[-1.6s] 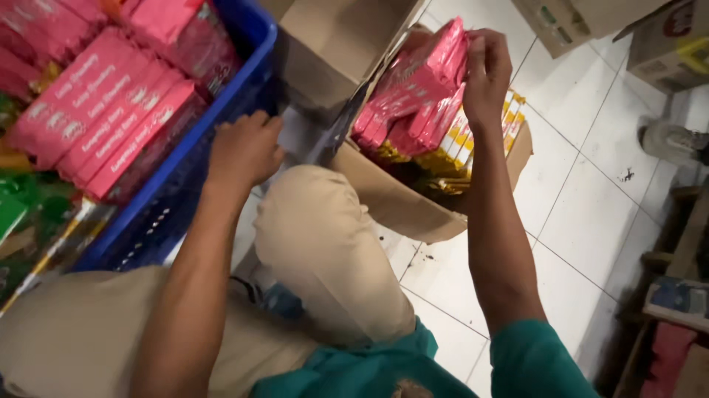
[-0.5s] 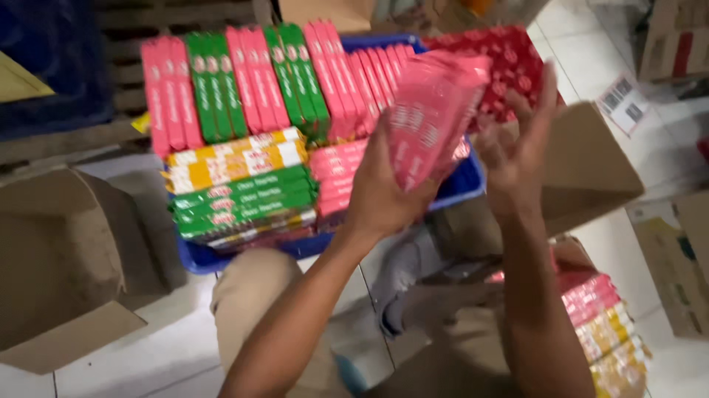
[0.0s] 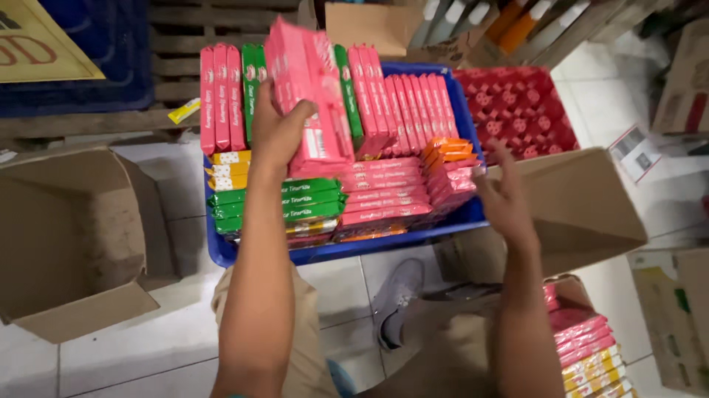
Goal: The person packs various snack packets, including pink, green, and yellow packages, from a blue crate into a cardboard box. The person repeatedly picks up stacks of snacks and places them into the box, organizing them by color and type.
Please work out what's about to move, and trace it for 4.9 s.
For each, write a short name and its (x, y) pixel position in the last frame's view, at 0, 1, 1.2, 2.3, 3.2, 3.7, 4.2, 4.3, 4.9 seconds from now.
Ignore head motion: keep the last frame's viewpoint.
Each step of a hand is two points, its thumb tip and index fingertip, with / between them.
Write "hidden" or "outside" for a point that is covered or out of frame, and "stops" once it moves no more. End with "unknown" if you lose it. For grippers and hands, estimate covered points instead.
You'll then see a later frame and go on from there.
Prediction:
pink Tango wafer bundle: (310, 97) (268, 116) stops
pink Tango wafer bundle: (582, 337) (582, 337) (582, 337) (595, 340) (451, 141) (389, 85) (366, 88) (368, 83) (352, 89)
left hand: (327, 108)/(285, 76) (438, 262)/(453, 244) (439, 260)/(456, 247) (429, 281)/(448, 254) (447, 151)/(434, 130) (399, 90)/(382, 69) (366, 91)/(364, 58) (396, 119)/(378, 76) (442, 243)/(451, 229)
right hand: (480, 170)/(493, 143) (537, 308)/(553, 296) (543, 330)/(564, 331) (584, 327)/(621, 331) (468, 160)/(493, 118) (468, 160)/(484, 133) (455, 159)/(457, 149) (458, 160)/(462, 144) (530, 264)/(542, 252)

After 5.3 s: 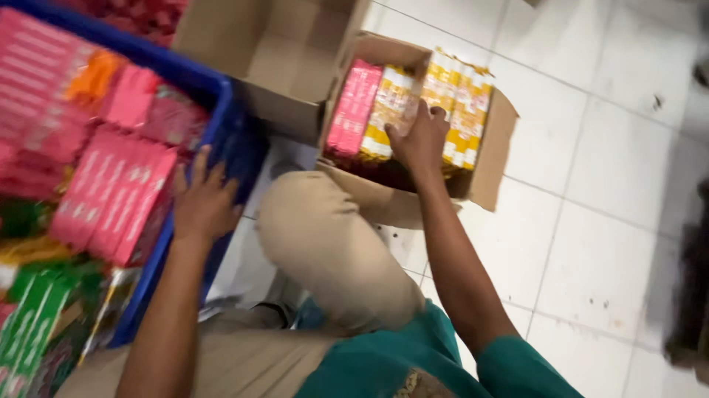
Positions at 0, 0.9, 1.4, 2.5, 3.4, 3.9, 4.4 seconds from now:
yellow Tango wafer bundle: (440, 94) (422, 108) (373, 43) (23, 134) (78, 185) stops
yellow Tango wafer bundle: (471, 116) (471, 116) (471, 116) (471, 116) (471, 116) (457, 114) (455, 118)
left hand: (241, 209)/(237, 184) (244, 210)/(233, 185) (229, 161)/(229, 144) (88, 171)/(1, 156) (194, 199)/(173, 169) (224, 221)/(210, 182) (229, 223)/(204, 189)
right hand: (387, 129)/(421, 103) (401, 118)/(428, 85) (389, 55)/outside (93, 99)/(88, 71) (139, 113)/(135, 84) (427, 126)/(456, 103) (441, 124)/(478, 93)

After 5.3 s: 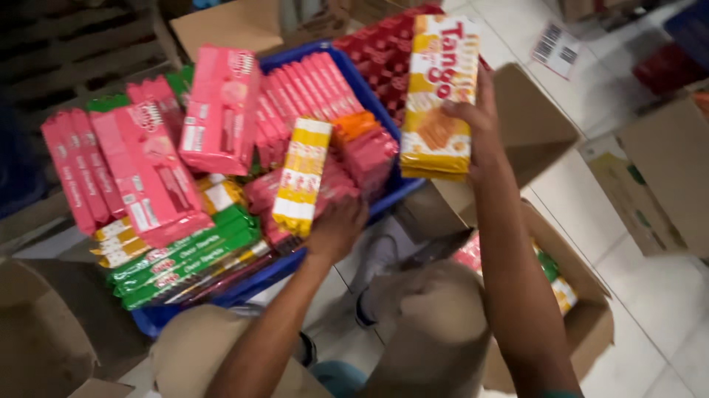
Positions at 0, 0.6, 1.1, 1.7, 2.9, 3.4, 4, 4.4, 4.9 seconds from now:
pink Tango wafer bundle: (222, 108) (222, 108) (222, 108) (222, 108) (228, 101) (278, 107) (355, 37) (306, 65) (303, 73)
yellow Tango wafer bundle: (440, 96) (291, 58) (278, 72) (278, 85) (271, 82) stops
left hand: (356, 225)/(365, 201) (358, 217)/(365, 200) (357, 216)/(363, 200) (357, 217)/(362, 199) (258, 124)/(201, 84) (302, 135)/(253, 97) (310, 185)/(299, 151) (314, 187)/(316, 154) (324, 192)/(315, 158)
right hand: (443, 111)/(469, 61) (272, 70)/(294, 27) (276, 99)/(277, 55) (270, 91)/(269, 67) (352, 152)/(348, 128) (321, 112)/(332, 99) (341, 34)/outside (293, 67)/(297, 29) (284, 67)/(289, 49)

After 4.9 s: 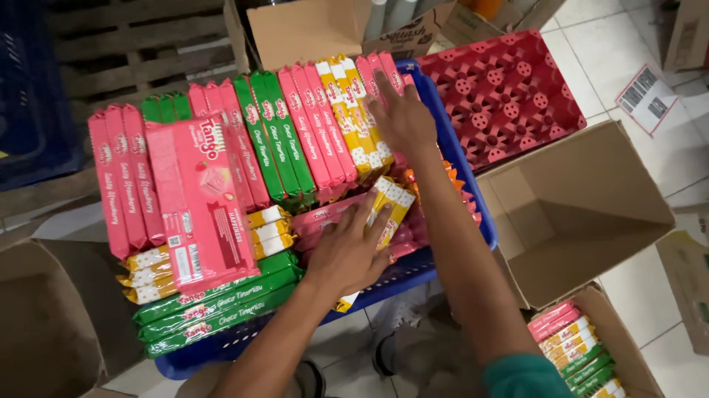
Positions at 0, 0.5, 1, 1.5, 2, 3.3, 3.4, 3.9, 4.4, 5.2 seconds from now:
pink Tango wafer bundle: (202, 205) (202, 205) (202, 205) (202, 205) (202, 205) (202, 205) (202, 205) (202, 187) (271, 217) (324, 232)
pink Tango wafer bundle: (388, 102) (395, 114) stops
yellow Tango wafer bundle: (374, 232) (377, 226) (373, 233) (445, 162) (440, 71) (421, 86) (425, 94) (434, 120) stops
left hand: (390, 253)/(386, 208) (393, 281)/(371, 210) (383, 268)/(349, 200) (431, 209)/(405, 172) (371, 211)/(370, 163) (375, 214)/(376, 169) (378, 218)/(372, 172) (255, 214)/(183, 174) (304, 254)/(233, 187) (235, 261)/(238, 236)
right hand: (371, 95)/(379, 70) (429, 116)/(424, 108) (459, 198)/(454, 171) (459, 190)/(480, 136) (435, 82)/(465, 34) (411, 111)/(416, 86) (404, 128)/(412, 96) (378, 264)/(375, 210) (361, 244)/(363, 196) (346, 276)/(342, 210)

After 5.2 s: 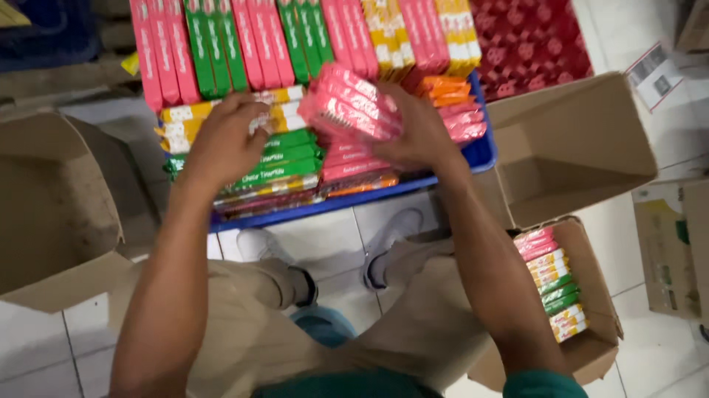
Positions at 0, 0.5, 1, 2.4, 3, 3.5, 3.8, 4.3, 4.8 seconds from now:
pink Tango wafer bundle: (352, 107) (379, 99) (360, 101) (362, 95) stops
left hand: (265, 132)/(269, 111) (257, 142)/(265, 118) (257, 143)/(260, 118) (259, 149)/(256, 119) (314, 168)/(318, 136) (413, 224)/(424, 212) (412, 228)/(425, 214) (470, 257)/(505, 261) (456, 260)/(487, 267)
right hand: (367, 151)/(370, 89) (410, 127)/(385, 68) (377, 118)/(348, 71) (370, 122)/(394, 64) (361, 136)/(372, 64) (532, 180)/(551, 148) (519, 313)/(530, 299) (488, 287)/(499, 274) (485, 261)/(489, 258)

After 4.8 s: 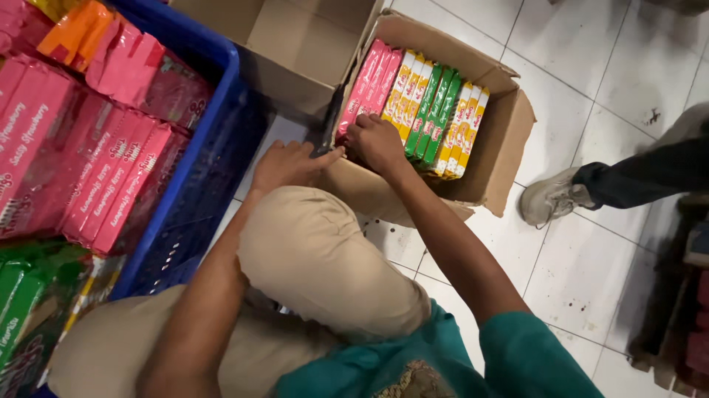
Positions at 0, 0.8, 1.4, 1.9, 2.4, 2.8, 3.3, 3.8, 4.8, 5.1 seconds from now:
pink Tango wafer bundle: (369, 88) (364, 77) (377, 40) (43, 105) (33, 166) (66, 175) (48, 177) (66, 171) (87, 172) (87, 172)
left hand: (318, 172)/(342, 153) (312, 164)/(337, 142) (299, 154)/(288, 148) (147, 187)/outside (90, 202)/outside (68, 208)/outside (81, 216)/outside (54, 209)/(1, 149) (174, 174)/(175, 142) (229, 192)/(236, 162)
right hand: (348, 142)/(350, 134) (351, 99)/(380, 28) (377, 37)/outside outside outside (96, 34)/(104, 2) (144, 21)/(143, 1) (115, 88)/(110, 56) (245, 96)/(225, 57) (382, 146)/(390, 124)

